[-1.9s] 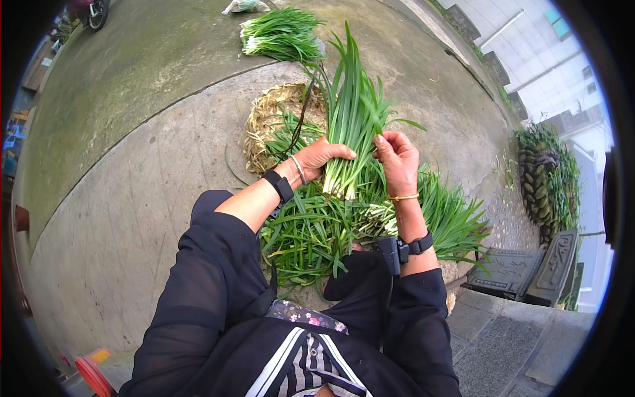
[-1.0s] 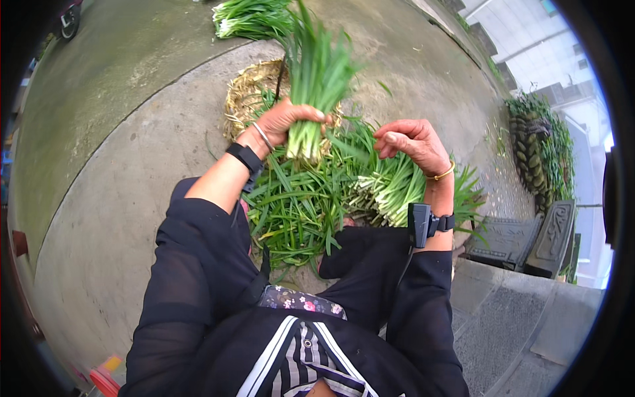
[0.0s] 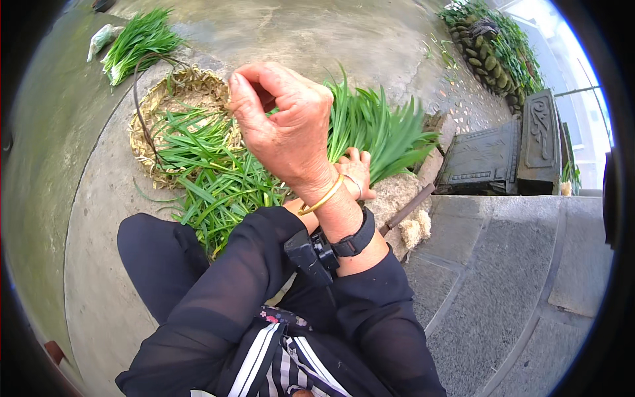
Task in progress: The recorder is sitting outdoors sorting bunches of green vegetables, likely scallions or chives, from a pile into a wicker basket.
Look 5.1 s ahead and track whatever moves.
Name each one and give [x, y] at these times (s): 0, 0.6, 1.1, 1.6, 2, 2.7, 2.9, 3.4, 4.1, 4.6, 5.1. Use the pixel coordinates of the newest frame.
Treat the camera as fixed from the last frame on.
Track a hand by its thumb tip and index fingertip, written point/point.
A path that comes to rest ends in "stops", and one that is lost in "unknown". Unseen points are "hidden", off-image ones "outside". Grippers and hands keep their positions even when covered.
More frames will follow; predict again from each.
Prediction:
trimmed bunch of green chives: [353, 127] [326, 140] hidden hidden hidden hidden hidden hidden hidden hidden hidden
large leafy bunch of chives: [196, 141] [196, 141] [196, 141] [196, 141] [196, 141] [191, 110] [194, 124] [193, 128] [190, 98] [169, 99] [148, 116]
left hand: [366, 192]/[355, 156] [304, 173]/[299, 152] [220, 198]/[221, 194] [205, 230]/[208, 219] [184, 213]/[181, 187] [194, 216]/[193, 196] [191, 213]/[194, 194] [194, 215]/[198, 199] [206, 202]/[204, 180] [199, 174]/[185, 121] [165, 115]/[186, 109]
right hand: [231, 84]/[238, 87] [272, 59]/[270, 59] [220, 111]/[219, 109] [223, 129]/[216, 116] [217, 147]/[204, 135] [197, 120]/[202, 108] [212, 127]/[216, 95] [217, 155]/[218, 127] [207, 114]/[202, 116] [197, 139]/[187, 126] [177, 151]/[190, 108]

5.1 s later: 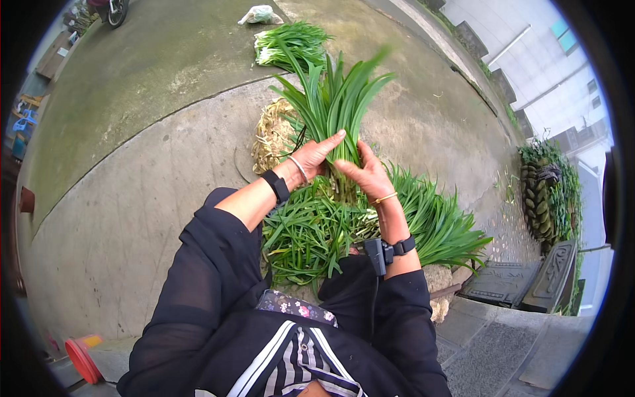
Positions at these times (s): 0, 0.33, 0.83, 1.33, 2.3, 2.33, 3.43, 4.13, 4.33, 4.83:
large leafy bunch of chives: [335, 124] [349, 132] [358, 124] [356, 132] [372, 134] [372, 133] [352, 128] stops
left hand: [343, 132]/[351, 138] [346, 141]/[354, 139] [345, 140]/[349, 132] [355, 157]/[358, 135] [339, 146]/[355, 129] [338, 145]/[355, 129] [356, 152]/[357, 137] [353, 141]/[353, 132] [365, 167]/[363, 137] [355, 165]/[358, 143]
right hand: [338, 161]/[353, 139] [365, 153]/[364, 143] [380, 145]/[378, 130] [380, 145]/[375, 138] [376, 152]/[370, 141] [377, 152]/[370, 141] [363, 149]/[374, 127] [373, 154]/[376, 134] [362, 151]/[364, 127] [360, 160]/[364, 135]

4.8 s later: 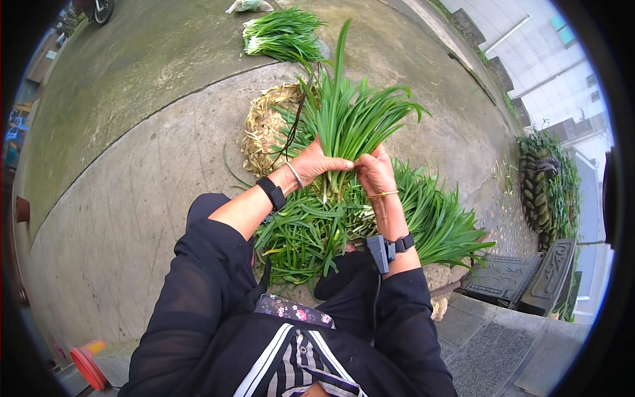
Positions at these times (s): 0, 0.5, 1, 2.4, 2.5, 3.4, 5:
large leafy bunch of chives: [349, 131] [361, 120] [352, 137] [328, 110] [324, 110] [312, 99] [341, 115]
left hand: [351, 165]/[355, 140] [337, 160]/[350, 134] [358, 177]/[362, 133] [340, 131]/[338, 118] [339, 132]/[334, 114] [330, 118]/[320, 103] [334, 128]/[344, 124]
right hand: [357, 159]/[361, 131] [368, 160]/[374, 127] [355, 153]/[359, 130] [352, 145]/[357, 126] [346, 148]/[348, 141] [327, 154]/[334, 146] [347, 146]/[344, 137]

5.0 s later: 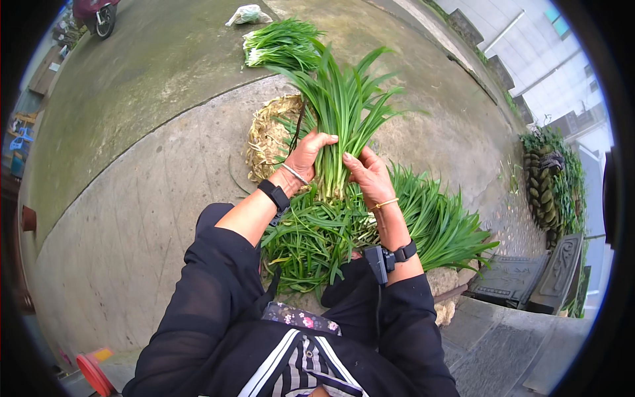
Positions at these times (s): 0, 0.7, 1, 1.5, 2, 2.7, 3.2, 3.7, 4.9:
large leafy bunch of chives: [339, 124] [326, 114] [327, 113] [326, 113] [318, 110] [326, 117] [318, 116] [308, 105] [337, 114]
left hand: [333, 137]/[343, 133] [332, 128]/[341, 125] [327, 123]/[343, 127] [329, 129]/[346, 129] [321, 125]/[339, 129] [337, 136]/[336, 124] [324, 128]/[340, 131] [309, 119]/[329, 122] [329, 138]/[346, 133]
right hand: [347, 154]/[343, 146] [349, 157]/[382, 124] [355, 159]/[352, 151] [341, 162]/[346, 152] [335, 177]/[337, 178] [334, 167]/[337, 159] [352, 153]/[353, 153] [338, 180]/[339, 177] [337, 168]/[351, 153]

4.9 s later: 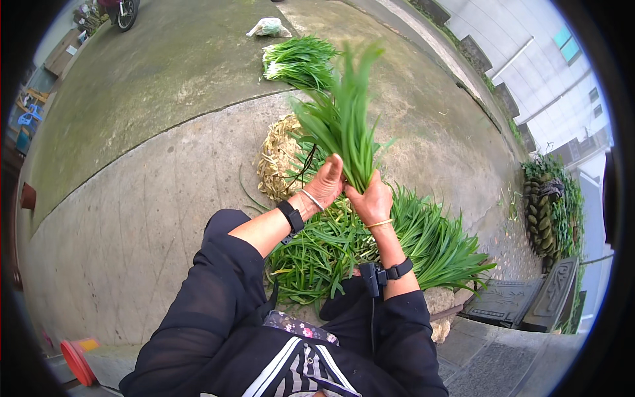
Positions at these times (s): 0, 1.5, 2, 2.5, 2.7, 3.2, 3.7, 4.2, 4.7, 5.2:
large leafy bunch of chives: [352, 134] [329, 136] [321, 132] [296, 114] [311, 121] [329, 132] [307, 121] [314, 119] [360, 161] [481, 257]
left hand: [344, 156]/[359, 152] [347, 158]/[351, 154] [339, 153]/[338, 146] [310, 126]/[319, 127] [318, 134]/[332, 138] [337, 150]/[353, 149] [334, 140]/[331, 129] [330, 139]/[328, 124] [355, 204]/[351, 144] [359, 176]/[341, 131]
right hand: [347, 185]/[362, 172] [369, 168]/[371, 163] [350, 177]/[352, 166] [338, 229]/[340, 200] [346, 188]/[341, 178] [351, 181]/[352, 166] [360, 177]/[359, 169] [360, 196]/[365, 169] [343, 172]/[349, 159] [477, 269]/[476, 268]

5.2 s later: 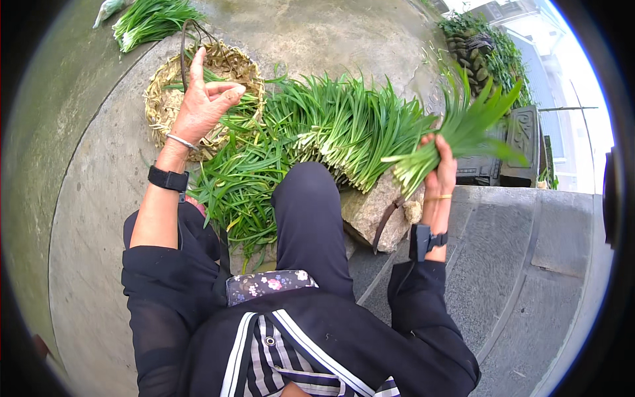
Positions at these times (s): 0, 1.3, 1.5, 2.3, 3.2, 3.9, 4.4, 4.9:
large leafy bunch of chives: [451, 137] [400, 151] [350, 134] stops
small bunch of green chives: [228, 99] [228, 99] [228, 99] [228, 99] [228, 99] [228, 99] [217, 102] [239, 56]
single long chive leaf: hidden hidden hidden [283, 102] [269, 66] [247, 86] hidden hidden
left hand: [242, 89]/[203, 54] [220, 85]/[195, 60] [220, 86]/[195, 60] [188, 80]/[180, 66] [222, 104]/[221, 98] [185, 100]/[184, 92] [201, 125]/[197, 112] [225, 112]/[223, 104]
right hand: [434, 136]/[431, 135] [389, 153]/[407, 152] [392, 160]/[412, 150] [301, 55]/[299, 58] [301, 14]/[298, 17] [274, 90]/[268, 78] [237, 116]/[237, 99] [248, 84]/[244, 76]

